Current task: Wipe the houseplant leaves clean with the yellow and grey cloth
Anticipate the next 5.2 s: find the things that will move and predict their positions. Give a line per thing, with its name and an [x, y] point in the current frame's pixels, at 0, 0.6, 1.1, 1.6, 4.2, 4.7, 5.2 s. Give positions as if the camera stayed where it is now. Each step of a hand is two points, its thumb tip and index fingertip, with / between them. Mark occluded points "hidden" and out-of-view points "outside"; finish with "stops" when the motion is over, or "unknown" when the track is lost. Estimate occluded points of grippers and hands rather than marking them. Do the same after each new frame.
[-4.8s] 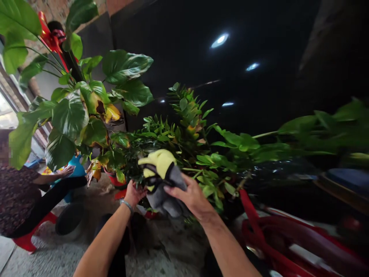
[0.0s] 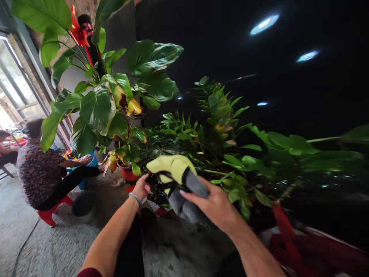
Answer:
yellow and grey cloth: [179, 185] [179, 180] [179, 176] [159, 170] [154, 180] [181, 184] [159, 205]

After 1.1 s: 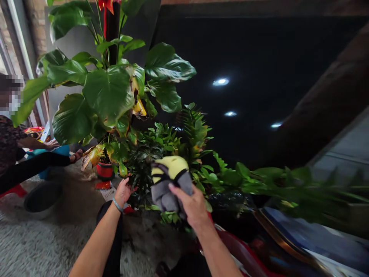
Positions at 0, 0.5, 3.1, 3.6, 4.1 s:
yellow and grey cloth: [171, 183] [156, 174] [147, 183] [171, 190] [142, 206]
right hand: [168, 186]/[169, 183] [156, 179]/[157, 174] [153, 190]/[154, 184] [171, 189]/[171, 187] [149, 209]/[150, 210]

